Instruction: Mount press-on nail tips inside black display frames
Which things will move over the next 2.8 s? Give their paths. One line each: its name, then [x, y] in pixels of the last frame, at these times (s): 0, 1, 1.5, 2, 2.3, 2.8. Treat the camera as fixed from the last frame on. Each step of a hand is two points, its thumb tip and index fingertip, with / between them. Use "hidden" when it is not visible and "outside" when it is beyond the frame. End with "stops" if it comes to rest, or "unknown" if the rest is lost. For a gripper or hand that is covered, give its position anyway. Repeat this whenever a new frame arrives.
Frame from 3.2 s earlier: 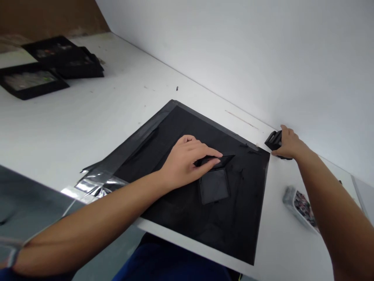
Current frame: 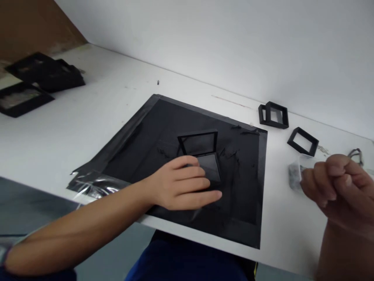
hinged black display frame: [200, 155] [200, 155] [200, 155] [219, 163] [226, 165] [227, 169]
glittery pink nail tip: hidden [257, 176] [222, 177] [227, 174] [230, 179] [234, 184]
left hand: [209, 197]/[213, 199] [224, 227]/[243, 179] [220, 215]/[210, 214] [220, 192]/[209, 190] [220, 196]/[223, 187] [221, 197]/[224, 195]
right hand: [340, 177]/[330, 179] [261, 180]/[255, 181] [228, 180]/[226, 180] [229, 180]/[230, 183] [232, 186]/[233, 188] [237, 193]/[236, 189]

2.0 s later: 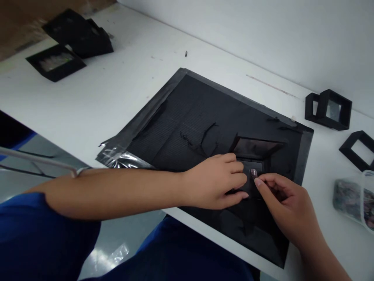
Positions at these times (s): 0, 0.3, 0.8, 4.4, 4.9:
hinged black display frame: [254, 162] [264, 168] [266, 174] stops
glittery pink nail tip: [254, 173] [257, 180] [244, 173] stops
left hand: [247, 195]/[233, 189] [247, 200]/[250, 190] [250, 203]/[252, 200] [246, 186]/[254, 185] [253, 216]/[264, 203]
right hand: [257, 182]/[255, 184] [260, 190]/[259, 191] [264, 198]/[260, 192] unknown

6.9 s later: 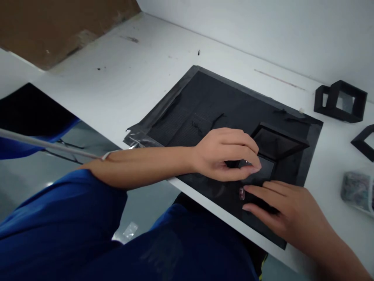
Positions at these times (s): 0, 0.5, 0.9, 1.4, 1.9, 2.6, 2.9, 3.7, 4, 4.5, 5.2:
hinged black display frame: [270, 156] [270, 156] [270, 156] [270, 156] [264, 147] [248, 124] [251, 120] [251, 127] [252, 129] [255, 142] [259, 160]
glittery pink nail tip: [246, 162] [246, 162] [246, 162] [246, 162] [245, 151] [232, 136] [231, 132] [233, 138] [235, 139] [236, 148] [244, 167]
reddish patterned nail tip: [242, 194] [236, 191] [237, 191] [298, 183] [321, 162] [290, 153] [290, 153] [290, 153] [290, 153] [290, 153] hidden
left hand: [256, 172]/[257, 169] [254, 172]/[257, 170] [254, 169]/[258, 168] [259, 151]/[261, 125] [257, 129]/[251, 130] [237, 99]/[234, 107] [236, 93]/[232, 102] [243, 107]/[243, 110] [245, 108]/[244, 112] [249, 121]/[249, 122] [260, 152]/[252, 146]
right hand: [250, 203]/[248, 192] [248, 196]/[240, 194] [245, 196]/[241, 195] [297, 186]/[301, 187] [316, 165]/[317, 174] [283, 178]/[278, 164] [277, 176]/[273, 172] [268, 171]/[266, 168] [269, 173]/[267, 167] [273, 179]/[265, 168] [290, 158]/[292, 153]

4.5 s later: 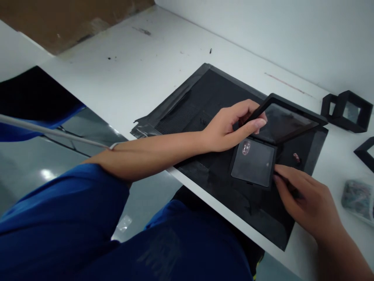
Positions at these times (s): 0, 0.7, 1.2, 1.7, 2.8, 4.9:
hinged black display frame: [264, 143] [269, 161] [289, 196] [291, 188] [287, 190] [292, 189]
glittery pink nail tip: [246, 148] [252, 167] [270, 196] [277, 194] [273, 202] hidden
left hand: [263, 122]/[262, 123] [271, 153]/[262, 147] [300, 193]/[286, 183] [304, 181]/[284, 172] [266, 205]/[265, 197] [275, 210]/[279, 208]
right hand: [277, 180]/[270, 170] [295, 162]/[297, 157] [301, 162]/[297, 160] unknown

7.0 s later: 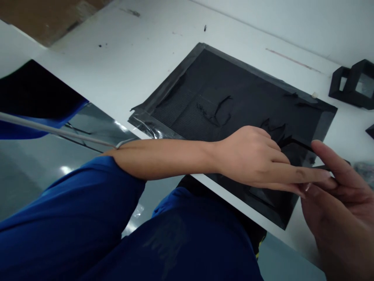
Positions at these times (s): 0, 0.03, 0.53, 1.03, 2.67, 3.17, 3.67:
left hand: [302, 192]/[318, 174] [301, 191]/[318, 174] [306, 197]/[320, 186] [304, 226]/[320, 204] [295, 220]/[280, 188] [288, 207]/[287, 194] [276, 225]/[279, 205]
right hand: [303, 182]/[319, 148] [303, 182]/[319, 148] [303, 190]/[320, 176] [303, 195]/[309, 173] [284, 178]/[281, 174] [284, 181]/[281, 176] [280, 189]/[284, 185]

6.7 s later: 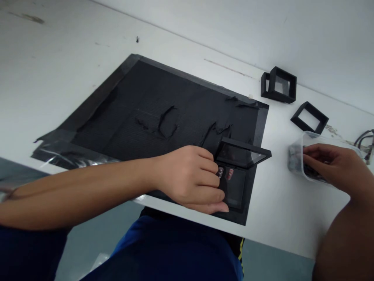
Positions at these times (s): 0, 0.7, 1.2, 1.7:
red and white nail tip: hidden hidden [332, 203] [323, 192]
left hand: [226, 209]/[218, 196] [226, 213]/[214, 198] [222, 203]/[205, 195] [223, 205]/[207, 196]

